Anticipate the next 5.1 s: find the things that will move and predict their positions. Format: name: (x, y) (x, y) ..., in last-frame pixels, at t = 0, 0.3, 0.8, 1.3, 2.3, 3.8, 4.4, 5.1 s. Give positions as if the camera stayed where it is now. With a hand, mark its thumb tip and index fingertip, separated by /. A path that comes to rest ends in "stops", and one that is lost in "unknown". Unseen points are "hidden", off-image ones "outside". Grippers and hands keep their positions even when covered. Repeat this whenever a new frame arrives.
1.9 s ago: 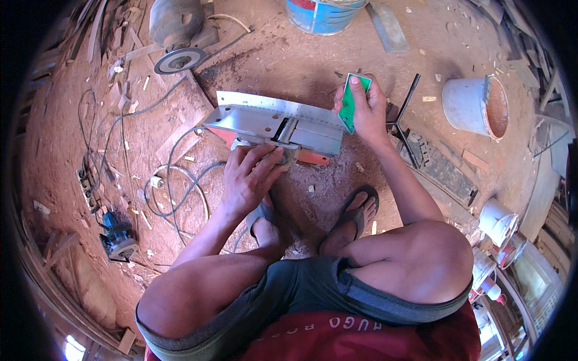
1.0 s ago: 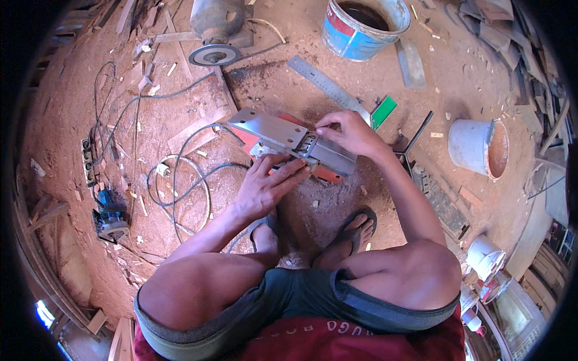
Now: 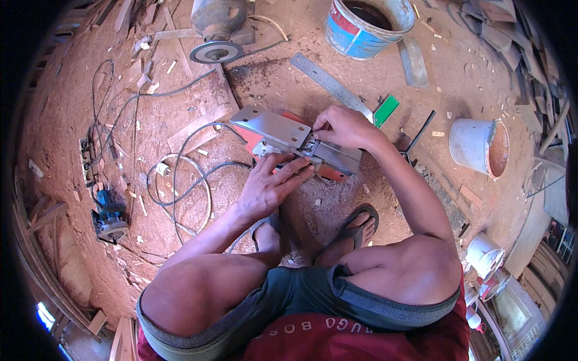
steel try square with green handle: (341, 92) (341, 92) (341, 92) (346, 99) (333, 125) (322, 125) stops
left hand: (291, 187)/(310, 168) (291, 186)/(310, 168) (291, 185)/(308, 167) (301, 178)/(295, 157) (300, 178)/(296, 158) (299, 178)/(296, 158) (296, 179)/(301, 160) (292, 180)/(303, 162)
right hand: (317, 136)/(319, 131) (313, 150)/(308, 144) (320, 132)/(322, 120) (373, 121)/(398, 95) (388, 95)/(381, 102) (378, 104)/(374, 109) (377, 105)/(374, 108) unknown

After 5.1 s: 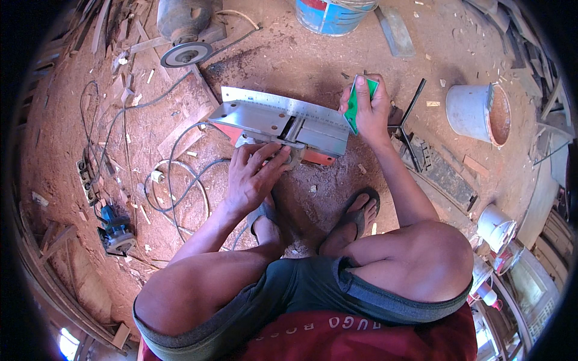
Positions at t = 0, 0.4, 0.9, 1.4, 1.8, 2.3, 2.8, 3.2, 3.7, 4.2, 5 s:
steel try square with green handle: (302, 108) (301, 108) (310, 95) (303, 80) (303, 80) (303, 80) (303, 80) (303, 80) (303, 80) (318, 88) (335, 93)

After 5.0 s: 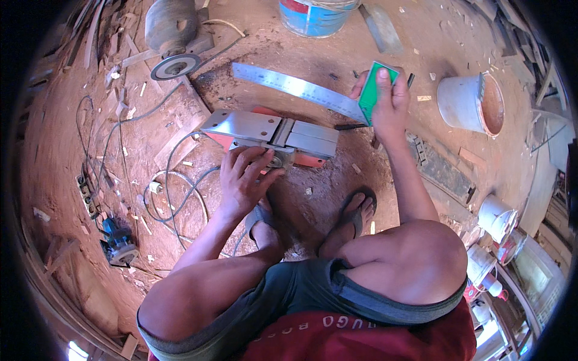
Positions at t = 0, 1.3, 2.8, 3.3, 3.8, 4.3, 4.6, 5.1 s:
steel try square with green handle: (320, 96) (285, 132) (287, 132) (287, 132) (298, 115) (294, 113) stops
right hand: (381, 68)/(370, 71) (346, 94)/(341, 101) (345, 96)/(342, 103) (345, 95)/(342, 102) (358, 79)/(351, 86) (348, 75)/(344, 83) (347, 78)/(343, 86) (348, 80)/(344, 87)

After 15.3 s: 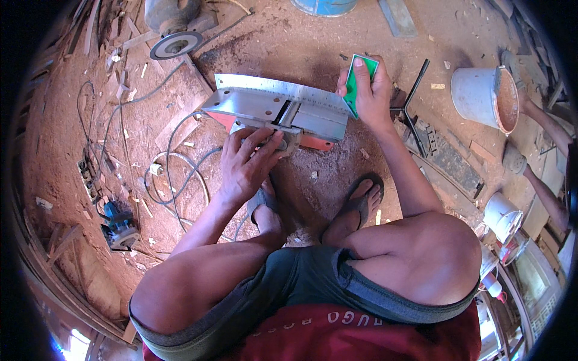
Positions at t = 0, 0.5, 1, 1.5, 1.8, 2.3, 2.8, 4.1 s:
steel try square with green handle: (300, 93) (300, 93) (300, 93) (300, 93) (302, 92) (301, 92) (301, 91) (292, 110)

